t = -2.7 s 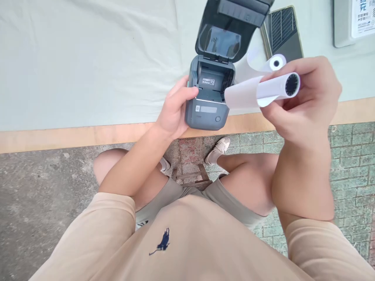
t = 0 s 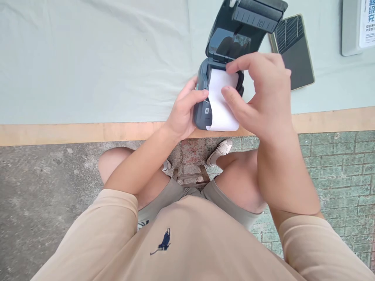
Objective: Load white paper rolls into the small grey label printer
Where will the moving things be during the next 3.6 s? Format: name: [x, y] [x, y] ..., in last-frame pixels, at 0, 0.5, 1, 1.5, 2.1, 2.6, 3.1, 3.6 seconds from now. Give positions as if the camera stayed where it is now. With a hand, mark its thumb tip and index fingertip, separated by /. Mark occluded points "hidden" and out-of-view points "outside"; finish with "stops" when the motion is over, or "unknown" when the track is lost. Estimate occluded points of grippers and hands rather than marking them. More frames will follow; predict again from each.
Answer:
white paper roll with wide black core: [260, 104] [260, 104] [260, 104] [260, 104] [260, 104] [260, 104] [260, 104] [245, 105]
white paper roll with narrow core: [223, 86] [225, 90] [215, 121] [214, 119] [227, 98] [333, 40] [264, 75] [264, 75]
left hand: [207, 87]/[212, 79] [215, 95]/[217, 81] [215, 89]/[217, 81] [196, 85]/[210, 85] [214, 95]/[218, 81] [201, 84]/[213, 81] stops
right hand: [226, 92]/[229, 80] [255, 67]/[276, 22] [216, 99]/[228, 63] [222, 106]/[226, 71] [227, 100]/[224, 90] [302, 64]/[310, 42] [279, 105]/[280, 91] [240, 115]/[241, 103]

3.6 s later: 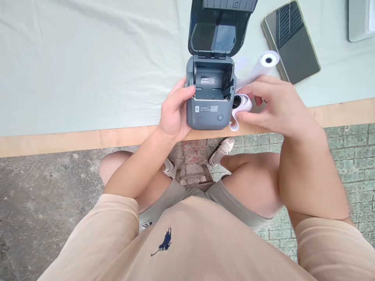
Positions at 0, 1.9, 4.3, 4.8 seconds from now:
white paper roll with wide black core: [241, 104] [213, 96] [210, 112] [219, 93]
left hand: [194, 85]/[208, 76] [185, 79]/[213, 79] [186, 88]/[188, 102] [190, 81]/[206, 86]
right hand: [237, 114]/[237, 101] [270, 69]/outside unknown

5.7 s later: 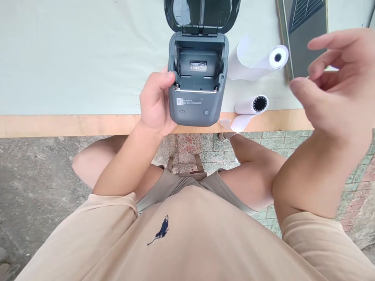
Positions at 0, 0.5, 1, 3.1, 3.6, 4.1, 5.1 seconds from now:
grey label printer: [197, 78] [195, 81] [192, 83] [203, 82] [206, 86] [199, 78] [205, 84]
white paper roll with wide black core: [252, 105] [252, 105] [252, 105] [252, 105] [252, 105] [252, 105] [220, 67]
white paper roll with narrow core: [268, 62] [242, 69] [213, 75] [207, 73] [215, 89] [293, 43] hidden

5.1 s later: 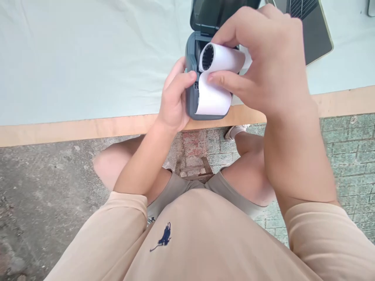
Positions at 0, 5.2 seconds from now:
left hand: [193, 60]/[202, 60] [180, 63]/[206, 62]

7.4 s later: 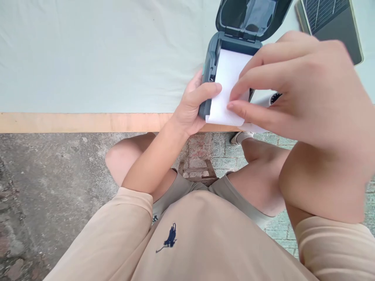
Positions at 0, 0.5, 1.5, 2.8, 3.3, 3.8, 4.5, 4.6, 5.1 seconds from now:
grey label printer: [226, 74] [233, 76] [233, 76] [228, 74] [230, 71] [227, 76] [236, 78] [236, 74] [231, 76]
white paper roll with wide black core: [267, 101] [267, 101] [267, 101] [267, 101] [270, 103] [248, 55] [240, 77] [231, 94] [224, 103]
white paper roll with narrow core: [233, 70] [227, 108] [225, 107] [288, 65] [289, 68] stops
left hand: [219, 77]/[226, 68] [211, 63]/[245, 65] [208, 66]/[227, 72] [202, 62]/[219, 60] [208, 61]/[232, 59] [214, 66]/[226, 63] [220, 71]/[236, 63] [215, 59]/[238, 62] [212, 66]/[231, 67]
right hand: [234, 97]/[239, 103] [264, 42]/[260, 6] [241, 82]/[247, 20] [288, 78]/[295, 56] [269, 114]/[268, 104] [233, 78]/[237, 59] [253, 57]/[246, 43] [257, 58]/[253, 37] [229, 82]/[235, 20]

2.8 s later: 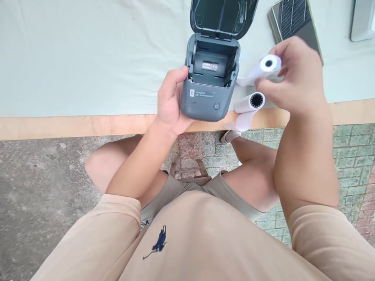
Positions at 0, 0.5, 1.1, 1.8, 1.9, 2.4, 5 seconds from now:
grey label printer: [210, 76] [211, 74] [209, 78] [217, 80] [216, 76] stops
white paper roll with wide black core: [249, 103] [248, 103] [226, 60] [221, 80] [214, 96] [209, 104] [269, 104]
left hand: [184, 64]/[201, 63] [189, 64]/[212, 62] [196, 69]/[207, 66] [201, 73]/[216, 66] [195, 62]/[217, 65] [193, 68]/[212, 70] [186, 51]/[218, 65]
right hand: [264, 80]/[268, 61] [250, 114]/[249, 104] [214, 80]/[217, 62] [230, 61]/[224, 48] [233, 62]/[230, 43] [210, 84]/[211, 26] unknown

